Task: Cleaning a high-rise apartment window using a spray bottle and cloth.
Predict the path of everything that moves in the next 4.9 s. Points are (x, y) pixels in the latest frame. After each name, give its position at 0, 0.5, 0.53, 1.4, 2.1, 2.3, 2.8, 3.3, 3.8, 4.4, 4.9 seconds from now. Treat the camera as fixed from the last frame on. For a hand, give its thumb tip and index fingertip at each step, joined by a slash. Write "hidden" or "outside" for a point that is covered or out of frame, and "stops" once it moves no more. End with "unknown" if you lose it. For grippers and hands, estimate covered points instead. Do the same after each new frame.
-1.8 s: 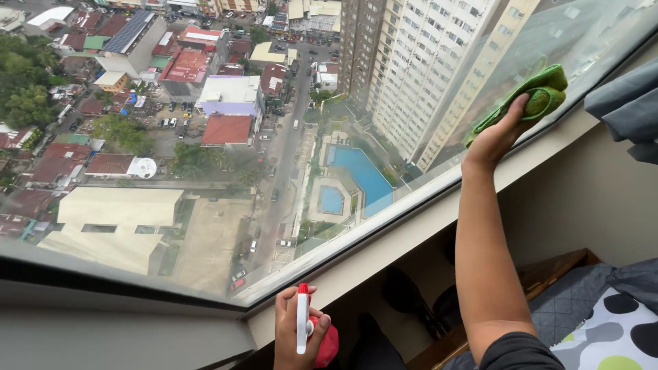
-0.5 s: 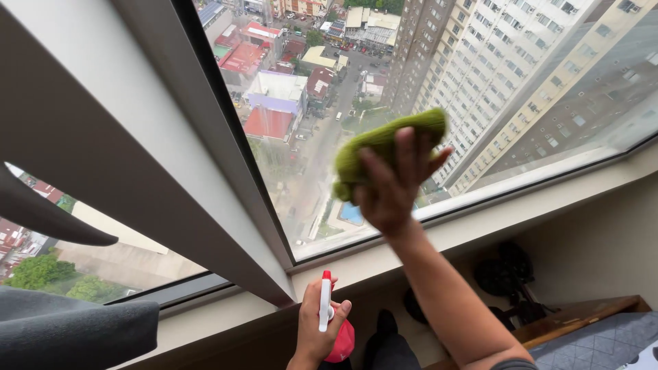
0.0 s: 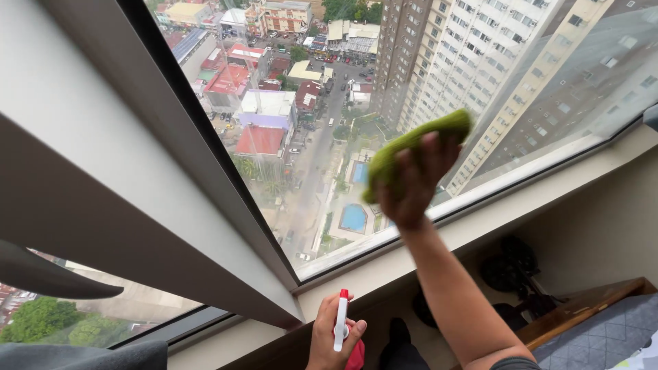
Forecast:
green cleaning cloth: (413, 151) (461, 160) (431, 167) (306, 241) (444, 206) (305, 264) (373, 198) (308, 220) (410, 143) (359, 124) (516, 60)
red and white spray bottle: (347, 335) (340, 341) (339, 337) (334, 337) (341, 347) (337, 349) (334, 361) (334, 357) (324, 355) (349, 333) (365, 326)
left hand: (363, 321)/(351, 296) (356, 331)/(346, 307) (356, 330)/(346, 306) (352, 327)/(342, 310) (357, 335)/(347, 311) (356, 333)/(344, 308) (350, 344)/(338, 321) (349, 341)/(336, 320) (339, 344)/(327, 322) (366, 326)/(355, 302) (384, 324)/(374, 299)
right hand: (381, 179)/(404, 151) (439, 170)/(480, 149) (398, 191)/(433, 167) (358, 216)/(390, 191) (407, 221)/(446, 203) (305, 272)/(301, 263) (344, 220)/(361, 202) (294, 249)/(288, 236) (355, 157)/(390, 131) (345, 162)/(337, 151) (490, 101)/(537, 55)

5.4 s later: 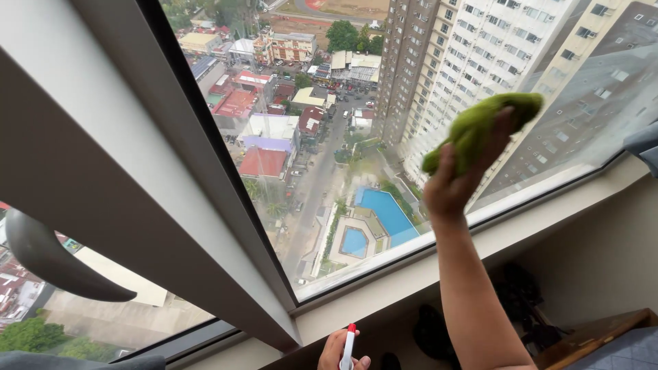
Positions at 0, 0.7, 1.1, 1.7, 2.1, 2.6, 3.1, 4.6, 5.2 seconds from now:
green cleaning cloth: (481, 128) (531, 96) (261, 213) (423, 141) (442, 139) (375, 162) (313, 216) (387, 178) (542, 100)
red and white spray bottle: (349, 353) (324, 361) (334, 354) (335, 356) (331, 352) (329, 348) (349, 334) (356, 324) (441, 272)
left hand: (367, 354)/(356, 329) (341, 362)/(330, 341) (348, 347)/(339, 323) (353, 354)/(343, 329) (347, 345)/(338, 322) (346, 347)/(337, 326) (367, 337)/(360, 315) (373, 311)/(364, 289) (455, 258)/(437, 240)
right hand: (450, 146)/(500, 116) (501, 111)/(544, 89) (266, 232)/(248, 220) (391, 172)/(417, 139) (418, 165)/(446, 138) (333, 204)/(363, 170) (302, 242)/(296, 228) (396, 192)/(428, 170) (501, 129)/(544, 104)

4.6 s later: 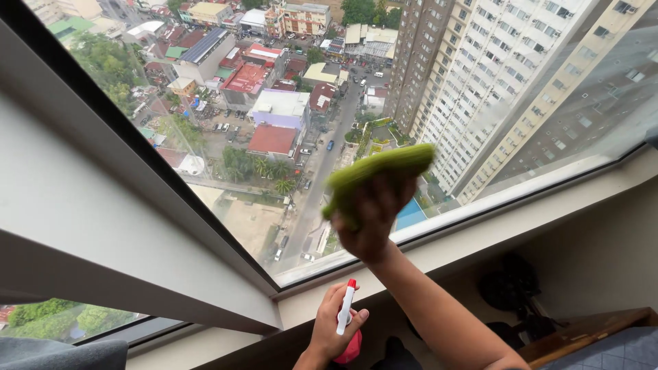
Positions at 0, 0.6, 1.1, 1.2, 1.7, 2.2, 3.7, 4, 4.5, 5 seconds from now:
green cleaning cloth: (376, 178) (565, 87) (597, 67) (614, 76) (536, 89) outside outside outside outside (524, 132)
red and white spray bottle: (347, 323) (440, 273) (468, 262) (467, 260) (485, 249) (503, 248) (506, 234) (516, 229) (470, 263) (479, 256)
left hand: (366, 311)/(357, 286) (456, 258)/(438, 238) (481, 245)/(460, 225) (479, 246)/(459, 224) (494, 233)/(476, 210) (513, 231)/(491, 208) (518, 221)/(499, 199) (528, 217)/(511, 196) (476, 246)/(456, 225) (488, 240)/(469, 220)
right hand: (385, 194)/(422, 170) (514, 121)/(567, 92) (551, 109)/(589, 75) (577, 101)/(621, 83) (521, 114)/(550, 73) (605, 67)/outside outside (648, 88)/outside outside (505, 163)/(513, 145)

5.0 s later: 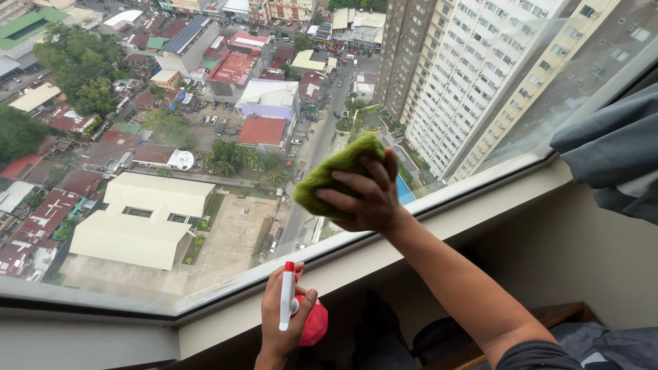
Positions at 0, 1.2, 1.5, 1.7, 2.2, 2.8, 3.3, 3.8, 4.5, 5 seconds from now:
green cleaning cloth: (339, 177) (642, 63) (524, 118) (477, 138) (561, 105) (530, 139) (536, 127) (478, 153) (510, 124) (475, 120)
red and white spray bottle: (300, 309) (334, 285) (343, 282) (346, 280) (346, 276) (356, 264) (369, 232) (329, 275) (296, 286) (323, 284)
left hand: (315, 290)/(301, 266) (351, 274)/(344, 247) (360, 272)/(355, 248) (364, 272)/(359, 247) (362, 267)/(358, 245) (373, 255)/(366, 228) (389, 217)/(375, 187) (349, 254)/(334, 223) (318, 269)/(307, 237) (346, 272)/(340, 236)
right hand: (322, 210)/(320, 194) (584, 91)/(614, 67) (504, 136)/(550, 108) (473, 144)/(516, 101) (566, 104)/(593, 100) (521, 140)/(557, 135) (520, 131)/(568, 117) (440, 171)/(483, 144) (483, 136)/(542, 113) (430, 155)/(477, 112)

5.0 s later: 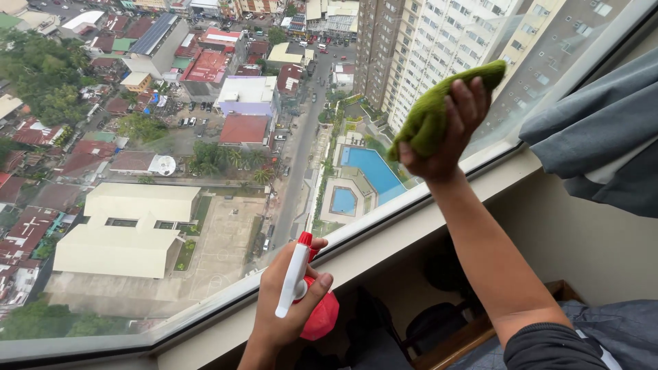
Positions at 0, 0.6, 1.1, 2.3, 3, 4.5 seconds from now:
green cleaning cloth: (444, 108) (436, 139) (525, 94) (556, 63) (551, 55) (451, 170)
red and white spray bottle: (305, 293) (346, 271) (335, 269) (340, 254) (328, 268) (350, 251)
left hand: (328, 277)/(319, 240) (370, 258)/(360, 226) (354, 253)/(340, 221) (359, 245)/(351, 210) (347, 258)/(338, 220) (370, 243)/(365, 210)
right hand: (403, 148)/(445, 100) (400, 165)/(452, 124) (519, 93)/(549, 88) (538, 76)/(575, 60) (529, 69)/(566, 52) (454, 166)/(452, 162)

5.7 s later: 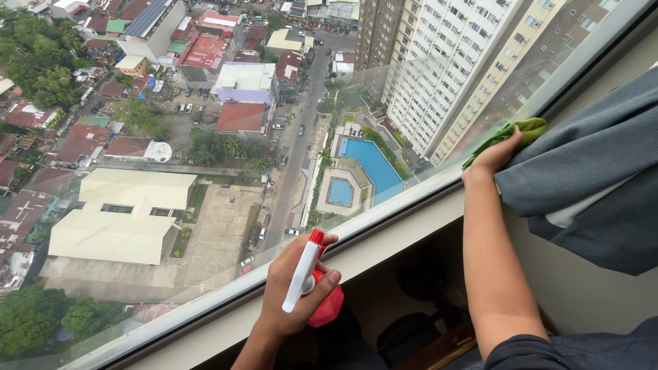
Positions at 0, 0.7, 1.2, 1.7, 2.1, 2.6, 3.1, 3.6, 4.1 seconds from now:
green cleaning cloth: (508, 138) (523, 86) (358, 207) (541, 115) (364, 187) (493, 134) (486, 156) (420, 183) (526, 127)
red and white spray bottle: (313, 285) (304, 293) (296, 300) (288, 306) (287, 297) (258, 315) (270, 325) (288, 312) (276, 326)
left hand: (335, 273)/(329, 234) (329, 283)/(320, 238) (319, 288)/(313, 250) (309, 296)/(304, 258) (309, 284)/(305, 245) (282, 304)/(280, 263) (293, 318)/(295, 280) (310, 305)/(311, 270) (299, 315)/(296, 275)
right hand: (523, 126)/(514, 114) (479, 125)/(541, 77) (333, 228)/(351, 209) (555, 104)/(542, 90) (325, 215)/(350, 194) (488, 136)/(490, 126) (486, 159)/(485, 147) (425, 179)/(430, 168) (520, 126)/(529, 116)

